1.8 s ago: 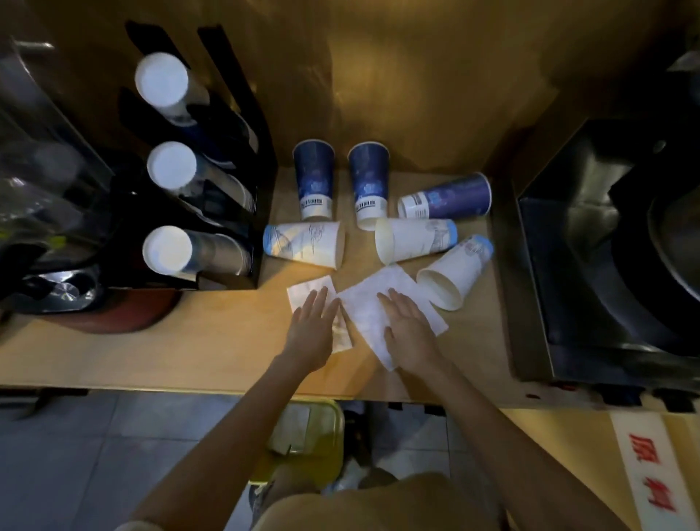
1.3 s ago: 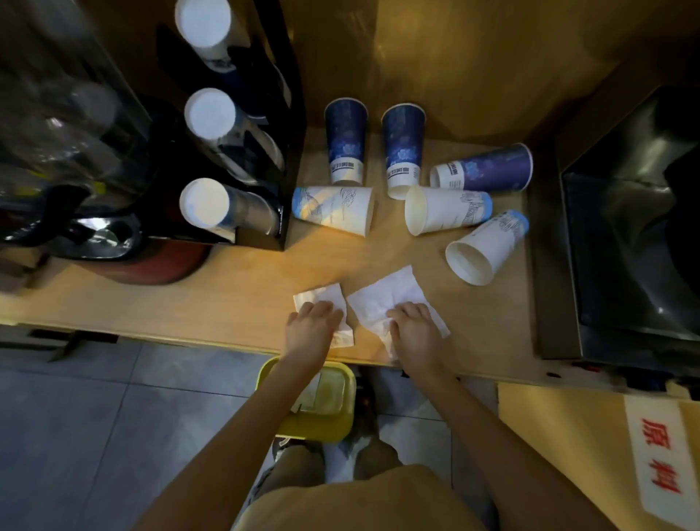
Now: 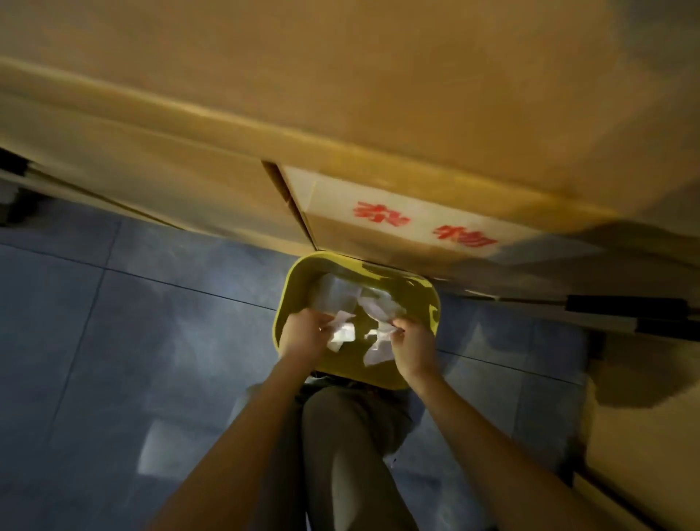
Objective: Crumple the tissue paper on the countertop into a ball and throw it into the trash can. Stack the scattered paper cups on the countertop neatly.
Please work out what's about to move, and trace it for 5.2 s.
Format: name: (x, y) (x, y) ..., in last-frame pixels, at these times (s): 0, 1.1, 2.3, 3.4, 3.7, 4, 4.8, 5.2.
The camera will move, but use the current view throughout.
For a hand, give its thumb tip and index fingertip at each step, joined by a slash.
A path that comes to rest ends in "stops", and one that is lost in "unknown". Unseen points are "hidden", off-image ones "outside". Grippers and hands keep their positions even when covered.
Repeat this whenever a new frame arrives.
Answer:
small folded white tissue: (340, 330) (349, 381) hidden hidden hidden hidden hidden hidden
large white tissue: (381, 328) (446, 391) hidden hidden hidden hidden hidden hidden
left hand: (334, 321)/(331, 324) (556, 184)/(517, 216) outside unknown
right hand: (395, 331)/(389, 321) (557, 221)/(517, 246) outside unknown

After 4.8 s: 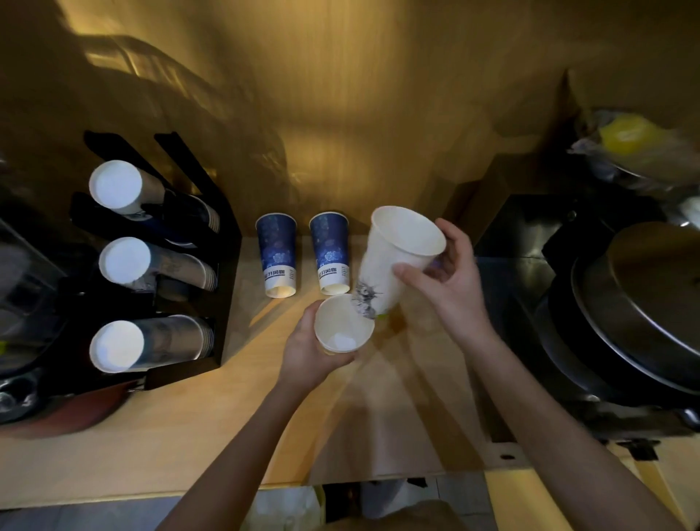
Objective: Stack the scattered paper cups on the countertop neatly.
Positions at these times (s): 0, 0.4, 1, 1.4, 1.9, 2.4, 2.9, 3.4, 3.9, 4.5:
white paper cup with light blue base: (343, 324) (342, 342) hidden hidden hidden hidden hidden hidden hidden hidden
white paper cup with light blue base: (340, 350) (341, 348) (371, 349) (444, 346) (453, 346) (445, 335) stops
white paper cup with light blue base: (395, 258) (345, 316) (371, 314) (458, 313) (469, 318) stops
dark blue paper cup: (278, 254) (278, 254) (278, 254) (278, 254) (278, 254) (278, 254) (279, 247) (276, 257) (264, 199) (330, 250)
dark blue paper cup: (330, 252) (330, 252) (330, 252) (330, 252) (330, 252) (330, 252) (330, 250) (327, 248) (329, 275) (328, 290)
left hand: (358, 356)/(328, 301) (361, 354)/(328, 300) (387, 347)/(357, 287) (476, 341)/(454, 286) (470, 354)/(457, 293) (335, 249)/(326, 239) (291, 250)/(258, 225) (287, 260)/(278, 271) (287, 231)/(245, 200) (331, 286)/(300, 245)
right hand: (395, 267)/(436, 218) (339, 349)/(362, 291) (366, 345)/(389, 292) (451, 341)/(481, 295) (471, 324)/(492, 306) (402, 242)/(414, 228) (313, 251)/(341, 223) (313, 250)/(341, 236) (314, 304)/(338, 262) (317, 302)/(334, 268)

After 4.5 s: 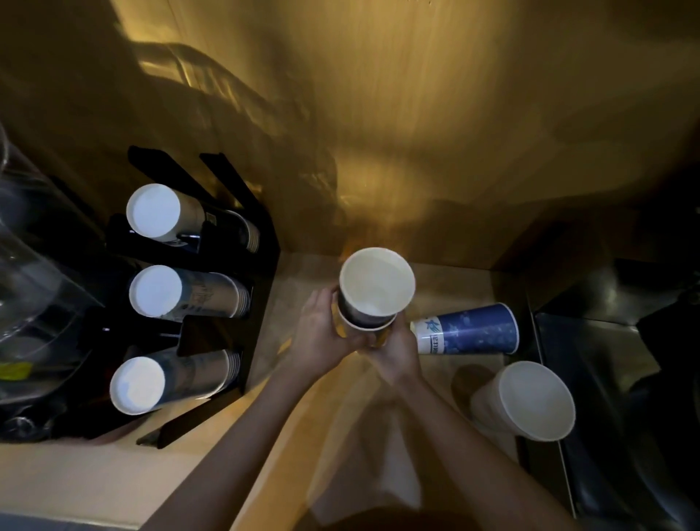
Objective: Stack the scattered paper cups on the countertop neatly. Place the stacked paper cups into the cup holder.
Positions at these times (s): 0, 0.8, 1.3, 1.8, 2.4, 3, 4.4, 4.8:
dark blue paper cup: (374, 290) (369, 301) (370, 301) (350, 316) (356, 327) hidden hidden hidden
dark blue paper cup: (365, 326) (363, 330) (363, 331) (360, 335) (351, 346) (273, 249) (165, 190) (181, 205)
dark blue paper cup: (467, 331) (461, 317) (460, 281) (386, 278) (358, 306) (272, 373) hidden hidden
left hand: (372, 335)/(342, 282) (384, 337)/(346, 275) (382, 339)/(346, 279) (386, 338)/(353, 278) (377, 343)/(343, 280) (251, 352)/(296, 312) (151, 187)/(99, 133) (174, 203)/(124, 165)
right hand: (352, 342)/(375, 306) (453, 308)/(469, 344) (460, 277)/(446, 288) (367, 323)/(404, 283) (371, 312)/(379, 293) (286, 272)/(271, 274) (154, 206)/(175, 148) (179, 219)/(181, 161)

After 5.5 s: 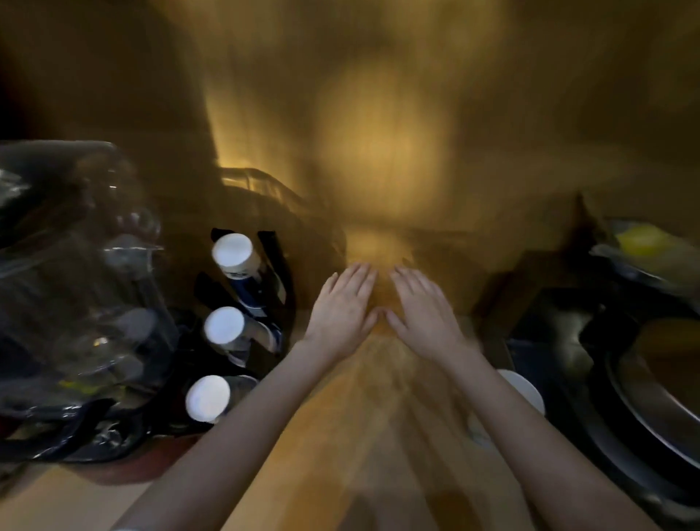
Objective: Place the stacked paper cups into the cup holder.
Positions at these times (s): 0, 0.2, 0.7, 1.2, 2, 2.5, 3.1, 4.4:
white paper cup with light blue base: (483, 426) (483, 426) (491, 430) (430, 407) (301, 358) (182, 374) (188, 388) (187, 416)
white paper cup with light blue base: (518, 394) (518, 394) (513, 400) (468, 376) hidden hidden hidden hidden
left hand: (381, 304)/(374, 264) (443, 352)/(436, 310) (495, 401)/(485, 424) (442, 352)/(470, 407) (303, 422)/(265, 364) (154, 387)/(131, 316) (184, 400)/(163, 344) (238, 278)/(232, 276)
right hand: (384, 306)/(389, 266) (458, 351)/(474, 314) (533, 408)/(547, 404) (493, 382)/(491, 360) (278, 418)/(299, 369) (169, 425)/(210, 365) (193, 399)/(208, 351) (298, 242)/(285, 232)

